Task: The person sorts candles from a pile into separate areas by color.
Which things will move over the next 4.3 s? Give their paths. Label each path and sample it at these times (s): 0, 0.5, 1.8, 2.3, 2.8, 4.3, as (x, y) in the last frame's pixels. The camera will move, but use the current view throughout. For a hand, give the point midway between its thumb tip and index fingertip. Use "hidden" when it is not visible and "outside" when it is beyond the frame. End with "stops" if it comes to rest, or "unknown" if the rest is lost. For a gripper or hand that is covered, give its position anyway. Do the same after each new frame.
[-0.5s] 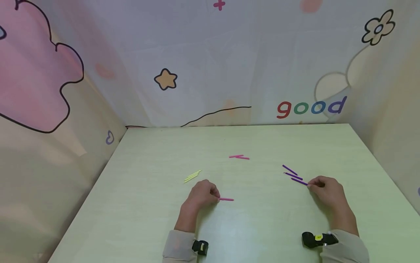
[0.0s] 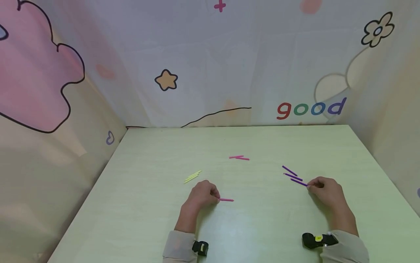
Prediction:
pink candle: (226, 200) (226, 200) (226, 189) (227, 179) (230, 173) (235, 162)
left hand: (220, 195) (220, 195) (220, 185) (221, 177) (224, 171) (230, 161)
right hand: (304, 183) (303, 182) (292, 185) (284, 184) (274, 186) (250, 194)

